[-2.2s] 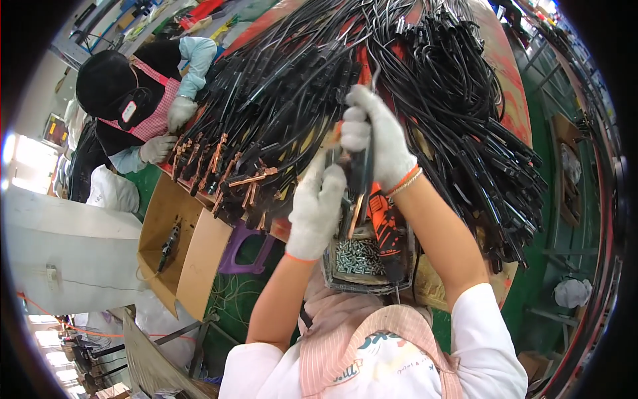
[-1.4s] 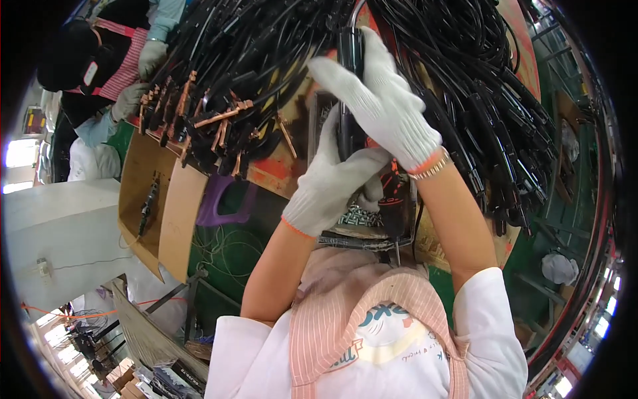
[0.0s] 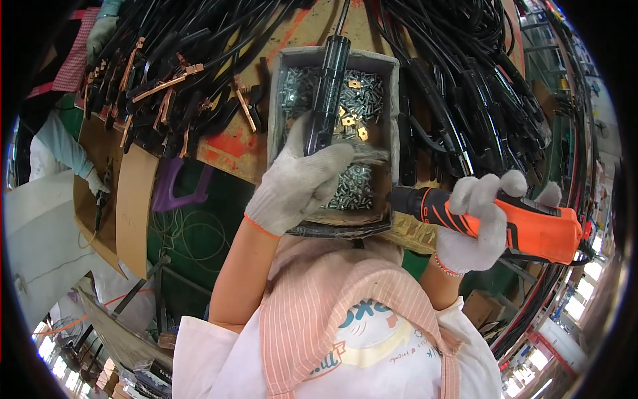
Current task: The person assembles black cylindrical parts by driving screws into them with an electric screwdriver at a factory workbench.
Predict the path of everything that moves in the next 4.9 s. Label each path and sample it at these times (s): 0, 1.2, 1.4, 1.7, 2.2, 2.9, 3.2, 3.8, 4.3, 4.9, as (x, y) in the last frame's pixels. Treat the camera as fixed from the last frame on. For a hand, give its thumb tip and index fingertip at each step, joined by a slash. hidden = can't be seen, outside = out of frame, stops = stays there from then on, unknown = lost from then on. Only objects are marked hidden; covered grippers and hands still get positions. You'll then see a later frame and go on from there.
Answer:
orange and black electric screwdriver: (493, 219) (495, 217) (495, 216) (493, 220) (493, 213) (480, 160) (485, 163) (503, 183) (519, 207) (495, 213)
black cylindrical electrode holder with cable: (325, 105) (327, 105) (328, 105) (329, 105) (329, 105) (316, 97) (309, 92) (309, 92) (319, 94) (325, 103)
left hand: (348, 151)/(330, 126) (349, 153)/(322, 122) (351, 153)/(325, 120) (350, 153)/(324, 120) (352, 154)/(322, 121) (331, 157)/(342, 131) (332, 149)/(331, 118) (336, 146)/(334, 128) (329, 127)/(330, 118) (304, 113)/(337, 154)
right hand: (487, 212)/(555, 181) (498, 203)/(558, 179) (498, 202)/(559, 179) (497, 209)/(558, 179) (500, 202)/(554, 174) (521, 146)/(531, 137) (522, 151)/(536, 144) (542, 177)/(572, 162) (555, 213)/(604, 192) (501, 210)/(599, 174)

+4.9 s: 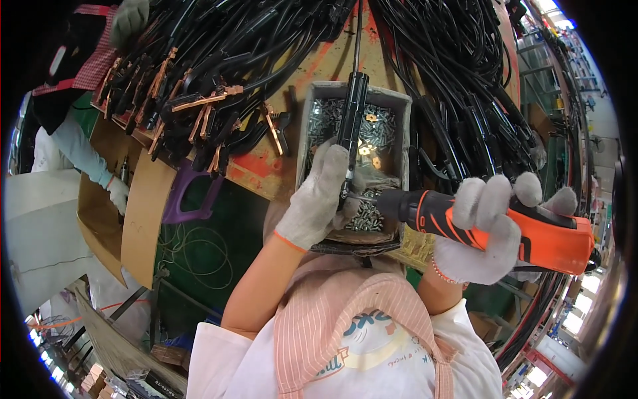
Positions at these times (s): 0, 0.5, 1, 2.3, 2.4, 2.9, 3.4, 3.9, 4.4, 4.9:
orange and black electric screwdriver: (490, 226) (483, 241) (510, 201) (505, 208) (502, 208) (495, 204) (491, 200) (504, 194) (538, 287) (531, 224)
black cylindrical electrode holder with cable: (350, 135) (349, 134) (347, 123) (346, 129) (345, 129) (348, 130) (351, 133) (342, 127) (470, 138) (454, 148)
left hand: (333, 142)/(357, 180) (315, 139)/(343, 144) (345, 154)/(349, 159) (371, 181)/(336, 155) (370, 180)/(336, 153) (374, 177)/(341, 154) (371, 183)/(339, 157) (364, 178)/(341, 151) (485, 194)/(466, 170) (415, 163)/(403, 125)
right hand: (495, 223)/(577, 189) (465, 232)/(571, 207) (531, 201)/(584, 182) (529, 199)/(578, 183) (522, 202)/(568, 196) (509, 193)/(572, 176) (496, 181)/(573, 155) (478, 163)/(555, 154) (556, 291)/(570, 280) (558, 219)/(553, 182)

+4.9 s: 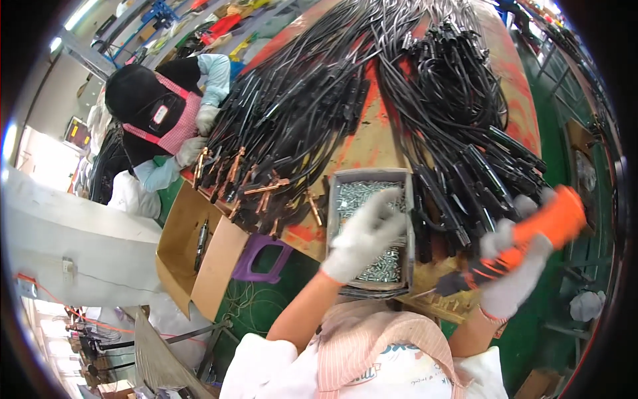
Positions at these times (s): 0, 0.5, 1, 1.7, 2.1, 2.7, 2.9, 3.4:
orange and black electric screwdriver: (516, 247) (376, 206) stops
left hand: (403, 222)/(396, 195) (302, 216)/(299, 207) (320, 214)/(314, 209) (265, 197)/(262, 183) (296, 222)/(292, 211) (253, 196)/(247, 190) (256, 197)/(245, 187) (282, 203)/(270, 192)
right hand: (542, 231)/(537, 197) (373, 196)/(386, 157) (343, 168)/(351, 125) (377, 167)/(389, 131) (366, 178)/(377, 139) (340, 126)/(354, 101) (336, 113)/(350, 97) (345, 93)/(347, 102)

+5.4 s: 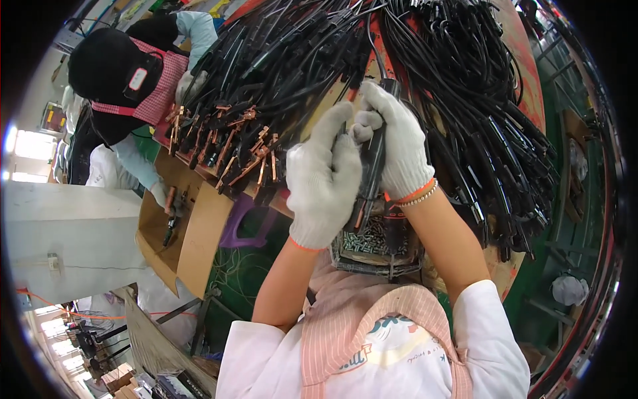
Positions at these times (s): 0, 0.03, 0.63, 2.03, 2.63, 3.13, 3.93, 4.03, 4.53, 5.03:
orange and black electric screwdriver: (395, 219) (395, 219) (395, 219) (494, 248) (486, 240) (501, 239) (493, 240) (485, 243) (461, 246) (455, 240)
black cylindrical electrode holder with cable: (374, 155) (375, 155) (373, 143) (375, 170) (377, 168) (372, 167) (374, 177) (372, 178) (373, 177) (376, 173)
left hand: (345, 138)/(346, 110) (348, 139)/(351, 111) (395, 195)/(361, 143) (385, 209)/(379, 191) (388, 207)/(378, 182) (382, 193)/(378, 191) (344, 173)/(378, 182) (338, 174)/(375, 183) (340, 174)/(376, 180) (348, 176)/(378, 185)
right hand: (371, 85)/(368, 90) (373, 85)/(370, 91) (356, 108)/(385, 92) (489, 240)/(518, 206) (468, 224)/(496, 209) (519, 225)/(512, 226) (514, 236)/(529, 216) (494, 246)/(545, 211) (438, 246)/(520, 205) (445, 245)/(527, 192)

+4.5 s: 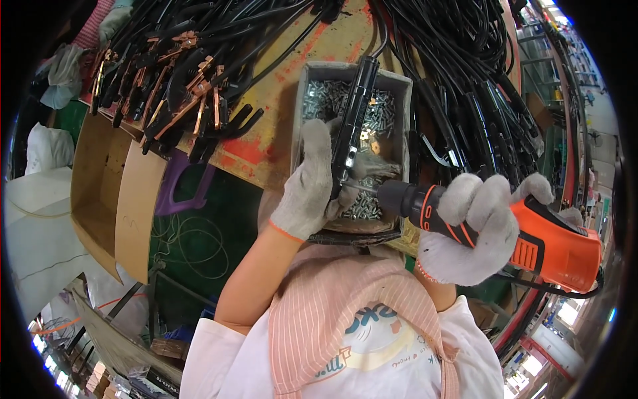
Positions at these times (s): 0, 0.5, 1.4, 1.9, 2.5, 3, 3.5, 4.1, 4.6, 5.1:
orange and black electric screwdriver: (493, 227) (489, 224) (481, 174) (517, 171) (500, 155) (494, 150) (488, 149) (498, 164) (509, 169) (501, 162)
black cylindrical electrode holder with cable: (352, 125) (355, 120) (334, 110) (341, 114) (344, 112) (343, 110) (342, 110) (344, 111) (342, 110) (325, 102)
left hand: (309, 117)/(348, 128) (319, 121)/(349, 136) (349, 162)/(335, 138) (360, 168)/(334, 133) (366, 174)/(334, 130) (367, 168)/(324, 120) (365, 169)/(329, 125) (368, 166)/(330, 130) (358, 149)/(335, 133) (349, 143)/(340, 124)
right hand: (465, 226)/(554, 190) (485, 228)/(567, 181) (451, 140)/(486, 121) (534, 149)/(551, 127) (528, 140)/(536, 103) (517, 127)/(521, 103) (508, 126)/(511, 104) (516, 145)/(526, 108) (522, 148)/(537, 122) (499, 134)/(517, 108)

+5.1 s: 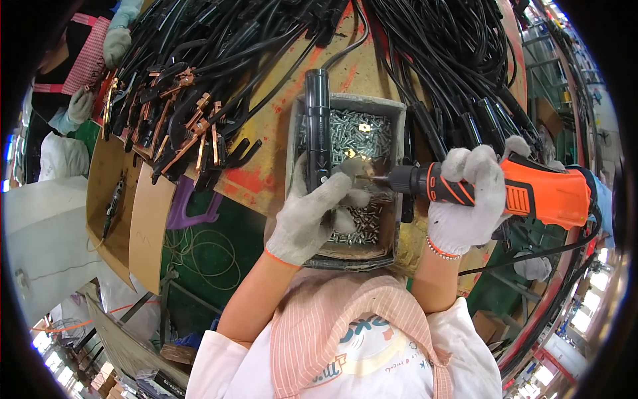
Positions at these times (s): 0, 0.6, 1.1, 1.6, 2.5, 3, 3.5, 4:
orange and black electric screwdriver: (493, 190) (495, 210) (491, 216) (487, 225) (530, 286) (533, 278) (361, 148) (365, 172)
black cylindrical electrode holder with cable: (318, 133) (330, 136) (332, 137) (340, 141) (394, 147) (443, 164) hidden hidden
left hand: (339, 175)/(333, 154) (354, 192)/(328, 151) (354, 195)/(332, 154) (363, 190)/(334, 158) (419, 220)/(400, 179) (419, 238)/(415, 186) (254, 179)/(251, 151) (262, 182)/(248, 171)
right hand: (486, 165)/(510, 131) (518, 199)/(556, 161) (489, 205)/(519, 172) (446, 192)/(517, 175) (550, 289)/(570, 265) (559, 294)/(572, 256) (353, 143)/(391, 90) (341, 6)/outside

